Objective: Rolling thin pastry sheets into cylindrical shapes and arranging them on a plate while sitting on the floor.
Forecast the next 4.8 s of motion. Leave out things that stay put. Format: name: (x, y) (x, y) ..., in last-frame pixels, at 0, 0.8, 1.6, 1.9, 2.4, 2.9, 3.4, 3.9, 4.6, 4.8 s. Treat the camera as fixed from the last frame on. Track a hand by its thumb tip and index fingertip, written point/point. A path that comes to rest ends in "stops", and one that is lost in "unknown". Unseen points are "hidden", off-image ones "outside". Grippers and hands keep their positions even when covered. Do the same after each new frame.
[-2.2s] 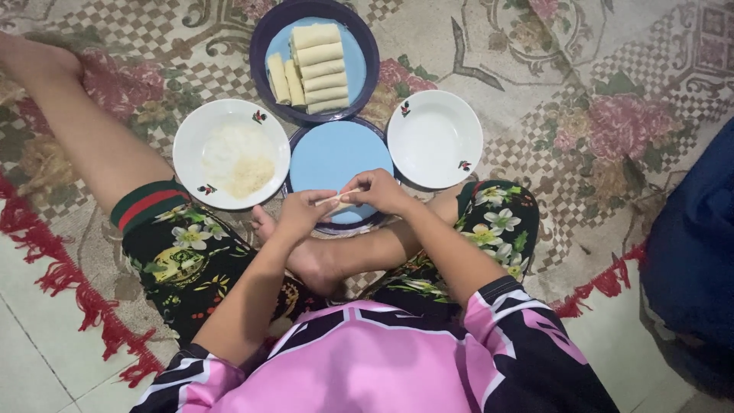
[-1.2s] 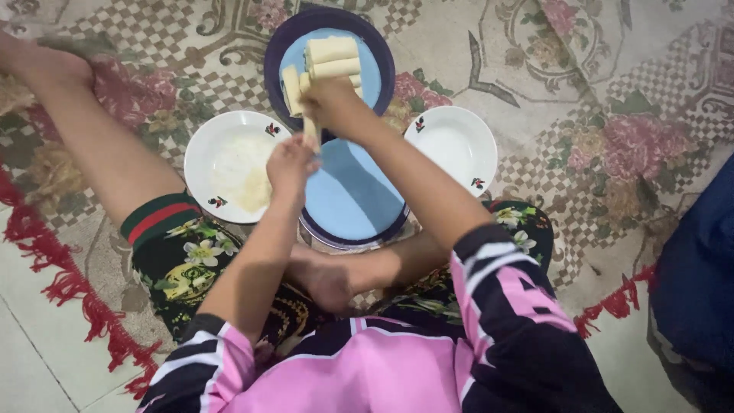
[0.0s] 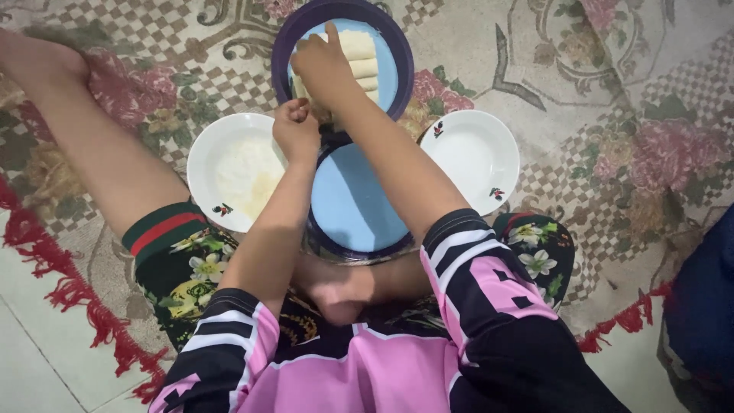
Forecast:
white bowl with flower motifs: (470, 162) (470, 162) (481, 160) (423, 169) (249, 178) (294, 154) (365, 198) (366, 204) stops
rolled pastry sheet: (300, 89) (310, 103) stops
left hand: (309, 113)/(304, 102) (380, 167)/(370, 155) (434, 180)/(425, 148) (374, 188)/(362, 154) (278, 183)/(236, 172) (280, 189)/(209, 182) (326, 221)/(312, 207) (316, 194)/(305, 177) (334, 62)/(328, 35) (341, 68)/(337, 48)
right hand: (311, 68)/(306, 68) (478, 151)/(475, 136) (541, 158)/(544, 136) (483, 171)/(488, 153) (314, 200)/(312, 184) (365, 191)/(375, 179) (418, 190)/(427, 165) (388, 179)/(386, 169) (369, 58)/(369, 35) (367, 52)/(372, 19)

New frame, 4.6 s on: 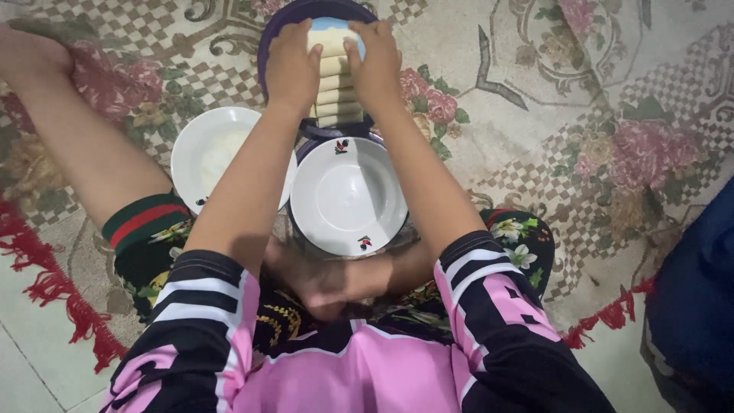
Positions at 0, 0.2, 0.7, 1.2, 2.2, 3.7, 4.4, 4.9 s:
rolled pastry sheet: (331, 41) (334, 39) (336, 41) (333, 46) (347, 225) (344, 234) (342, 225) (340, 221)
left hand: (316, 50)/(309, 23) (324, 58)/(319, 38) (321, 52)/(320, 39) (324, 64)/(326, 37) (342, 241)/(344, 225) (340, 254)/(339, 232) (338, 244)/(333, 221) (344, 233)/(336, 216)
right hand: (349, 46)/(350, 24) (350, 42)/(353, 8) (349, 51)/(352, 36) (345, 55)/(342, 37) (364, 237)/(361, 226) (353, 254)/(355, 235) (354, 239)/(348, 223) (354, 234)/(347, 214)

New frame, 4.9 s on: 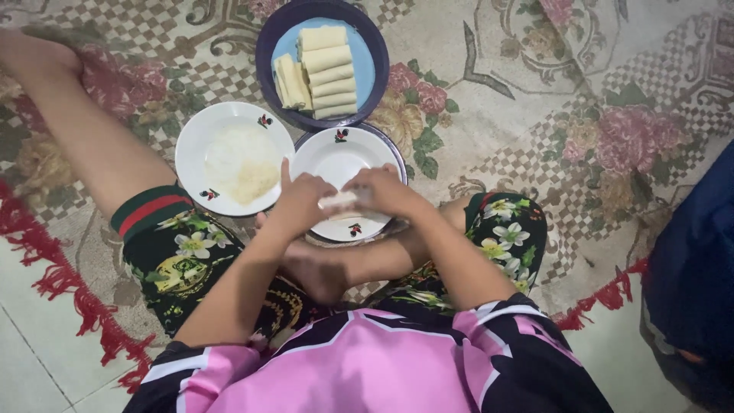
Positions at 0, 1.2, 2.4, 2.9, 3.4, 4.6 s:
rolled pastry sheet: (326, 57) (327, 81) (343, 191) (345, 194) stops
left hand: (341, 209)/(333, 194) (297, 93)/(306, 111) (333, 186)/(333, 179) (337, 193)/(339, 187) (338, 186)/(337, 180) (326, 80)/(323, 66)
right hand: (352, 210)/(344, 192) (342, 90)/(341, 74) (353, 195)/(354, 184) (355, 197)/(355, 190) (358, 188)/(356, 177) (347, 78)/(343, 52)

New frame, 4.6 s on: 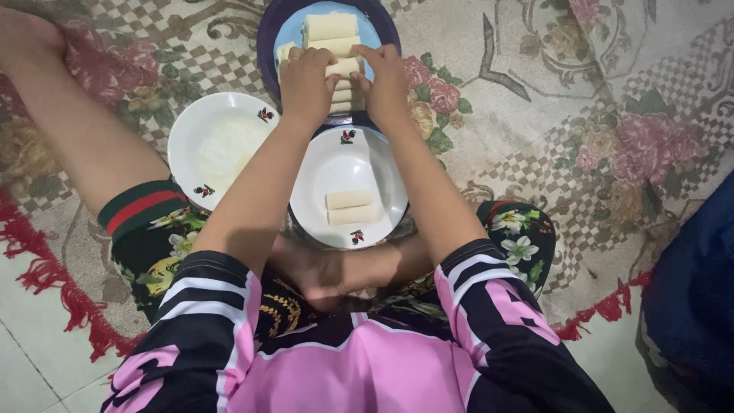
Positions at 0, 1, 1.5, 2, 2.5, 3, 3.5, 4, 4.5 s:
rolled pastry sheet: (343, 68) (344, 161) (337, 178) (347, 182) (349, 186) stops
left hand: (334, 79)/(332, 64) (321, 177)/(333, 180) (331, 176)/(329, 171) (340, 187)/(334, 181) (339, 190)/(336, 186) (337, 192)/(333, 190) (324, 126)/(315, 121) (331, 87)/(326, 66) (335, 95)/(330, 82)
right hand: (357, 78)/(354, 49) (358, 172)/(361, 154) (348, 188)/(348, 171) (358, 188)/(359, 169) (360, 189)/(361, 181) (361, 189)/(358, 184) (369, 113)/(371, 102) (352, 86)/(366, 75) (356, 92)/(368, 79)

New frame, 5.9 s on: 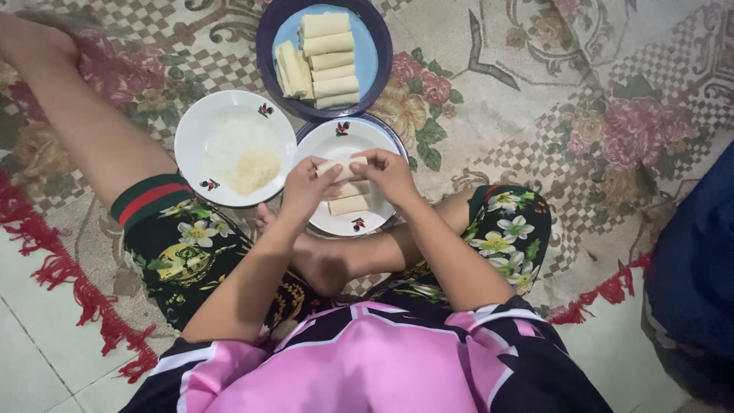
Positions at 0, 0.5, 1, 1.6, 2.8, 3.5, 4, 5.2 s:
rolled pastry sheet: (328, 44) (328, 44) (328, 44) (328, 44) (335, 63) (341, 162) (343, 150) (342, 148)
left hand: (337, 166)/(328, 164) (335, 154)/(329, 150) (333, 158)/(329, 155) (325, 127)/(320, 121) (306, 100)/(313, 99) (329, 166)/(325, 159) (327, 152)/(324, 148) (335, 152)/(334, 151)
right hand: (351, 169)/(353, 158) (352, 157)/(352, 148) (355, 158)/(353, 153) (363, 116)/(364, 108) (349, 71)/(362, 68) (355, 174)/(363, 162) (353, 152)/(360, 139) (349, 150)/(348, 147)

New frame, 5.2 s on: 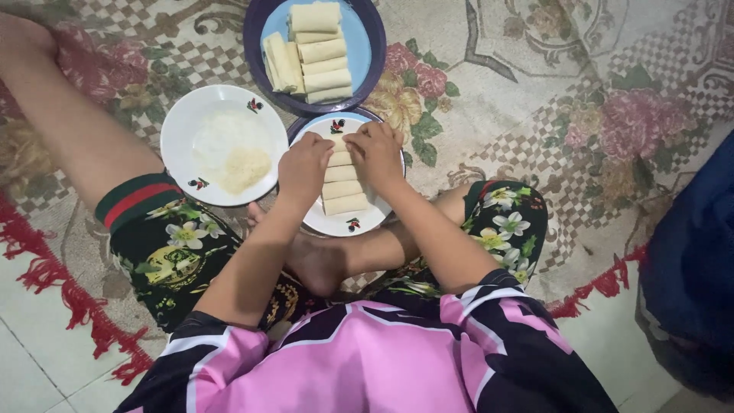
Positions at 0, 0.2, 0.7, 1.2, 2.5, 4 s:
rolled pastry sheet: (314, 17) (314, 17) (314, 17) (321, 13) (342, 202) (346, 221)
left hand: (332, 148)/(331, 147) (333, 147)/(332, 144) (312, 85)/(309, 74) (309, 36)/(311, 1) (339, 207)/(330, 194) (332, 219)/(331, 216)
right hand: (346, 146)/(346, 142) (346, 147)/(344, 144) (350, 52)/(348, 30) (335, 26)/(332, 5) (357, 207)/(358, 195) (362, 215)/(360, 212)

